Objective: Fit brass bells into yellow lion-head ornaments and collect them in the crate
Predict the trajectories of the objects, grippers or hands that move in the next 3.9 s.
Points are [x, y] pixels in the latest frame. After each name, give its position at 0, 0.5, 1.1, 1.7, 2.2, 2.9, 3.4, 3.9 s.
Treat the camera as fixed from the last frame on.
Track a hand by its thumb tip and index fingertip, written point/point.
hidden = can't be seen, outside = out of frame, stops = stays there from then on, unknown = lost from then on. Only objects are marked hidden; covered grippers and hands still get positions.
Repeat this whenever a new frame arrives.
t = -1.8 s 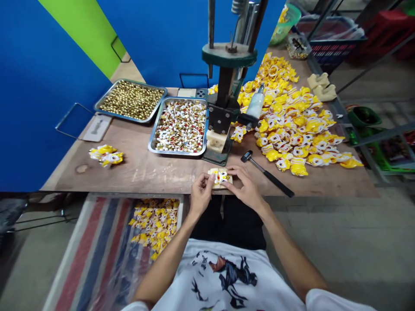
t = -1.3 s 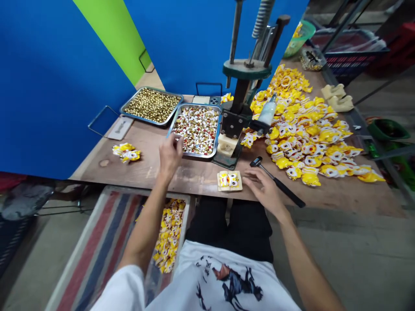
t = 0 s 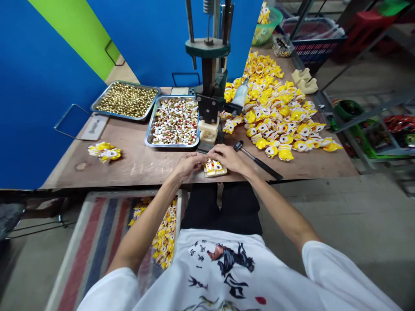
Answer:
small black-handled hammer: [257, 161] [257, 161] [255, 160] [249, 157] [254, 158] stops
left hand: [208, 160]/[203, 161] [208, 159]/[204, 161] [209, 160]/[202, 161] [209, 161]/[203, 163] [135, 109]/[137, 110] [142, 110]/[136, 107] [200, 171]/[197, 169] [210, 171]/[210, 171]
right hand: [206, 156]/[208, 158] [208, 158]/[209, 158] [248, 156]/[248, 154] [245, 162]/[232, 148] [249, 160]/[239, 147] [248, 159]/[239, 147] [216, 169]/[213, 155] [217, 169]/[212, 158]

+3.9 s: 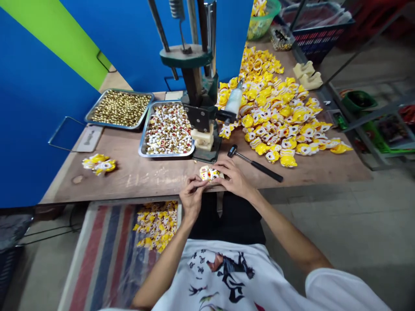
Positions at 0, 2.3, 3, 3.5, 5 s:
yellow lion-head ornament: [211, 174] [209, 174] [211, 174] [211, 174] [83, 154]
left hand: [207, 182]/[206, 182] [125, 115]/[127, 117] [200, 180]/[200, 177] [207, 180]/[204, 177] [167, 170]/[160, 161]
right hand: [213, 180]/[208, 168] [306, 194]/[305, 189] [213, 180]/[210, 167] [213, 178]/[210, 166] [223, 167]/[217, 162]

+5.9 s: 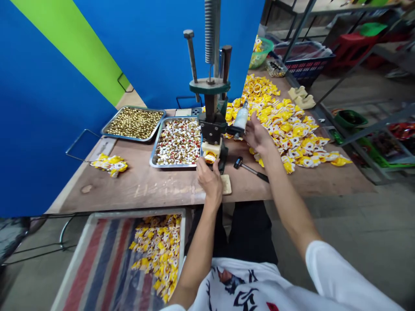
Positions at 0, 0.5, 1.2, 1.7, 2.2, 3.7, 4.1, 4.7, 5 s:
yellow lion-head ornament: [210, 156] [208, 159] [209, 168] [218, 182] stops
press lever with white-wrapped handle: [241, 118] [233, 148] [240, 117] stops
left hand: [216, 158]/[209, 159] [217, 160]/[205, 159] [212, 169]/[200, 169] [215, 180]/[209, 186] [212, 178]/[209, 187] [215, 176]/[212, 181] [215, 176]/[214, 178] [217, 176]/[213, 178] [176, 154]/[178, 154]
right hand: [250, 103]/[238, 120] [210, 193]/[222, 184] [245, 121]/[243, 120] [222, 188]/[218, 178] [227, 186]/[221, 175] [214, 174]/[214, 176] [251, 172]/[252, 170] [256, 176]/[243, 161] [254, 177]/[243, 165]

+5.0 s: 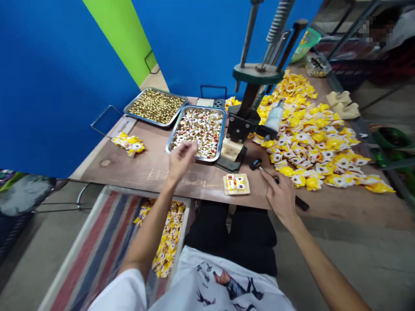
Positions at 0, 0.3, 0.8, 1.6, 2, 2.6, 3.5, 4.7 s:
yellow lion-head ornament: [236, 183] [236, 183] [236, 183] [237, 181] [236, 181] [236, 180] [108, 137] [105, 144]
left hand: [194, 145]/[195, 145] [168, 118]/[168, 117] [165, 113]/[164, 108] [231, 187]/[231, 184] [231, 189]/[229, 182] [233, 188]/[229, 188] [134, 142]/[121, 147] [237, 157]/[226, 155]
right hand: [271, 185]/[260, 169] [268, 183]/[259, 172] [268, 182]/[259, 172] [239, 189]/[238, 173] [238, 188]/[238, 174] [238, 188]/[238, 175] [280, 149]/[281, 135] [267, 146]/[261, 147]

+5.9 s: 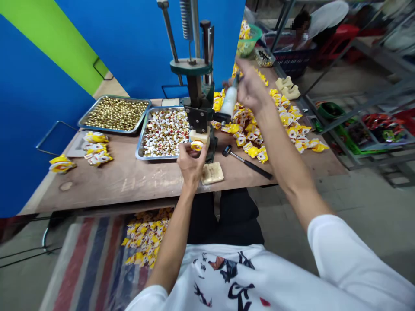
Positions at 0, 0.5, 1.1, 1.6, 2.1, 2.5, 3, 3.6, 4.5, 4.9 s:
yellow lion-head ornament: [196, 146] [210, 175] stops
press lever with white-wrapped handle: [225, 121] [229, 106] stops
left hand: [205, 148]/[192, 147] [203, 167]/[203, 180] [183, 155]/[182, 161] [166, 144]/[168, 146] [181, 156]/[185, 155] [203, 169]/[206, 169] [204, 166]/[200, 171] [203, 168]/[195, 170] [130, 122]/[130, 128] [133, 119]/[130, 121]

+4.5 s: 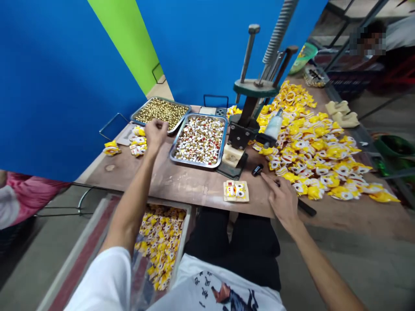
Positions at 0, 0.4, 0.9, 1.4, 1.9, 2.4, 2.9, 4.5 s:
yellow lion-head ornament: [235, 190] [235, 190] [238, 189] [237, 190] [219, 183] [132, 156] [136, 155] [136, 155]
yellow lion-head ornament: hidden hidden hidden hidden [269, 152] [286, 143] [242, 183] [230, 159]
left hand: [173, 125]/[171, 130] [175, 122]/[171, 122] [228, 197]/[228, 192] [232, 197]/[231, 194] [212, 188]/[204, 186] [131, 154]/[122, 158] [230, 191]/[223, 175] [240, 163]/[227, 161]
right hand: [275, 190]/[263, 173] [272, 190]/[263, 172] [243, 197]/[240, 181] [242, 195]/[239, 182] [265, 162]/[266, 152] [277, 148]/[287, 141] [248, 187]/[244, 174] [312, 56]/[285, 90]

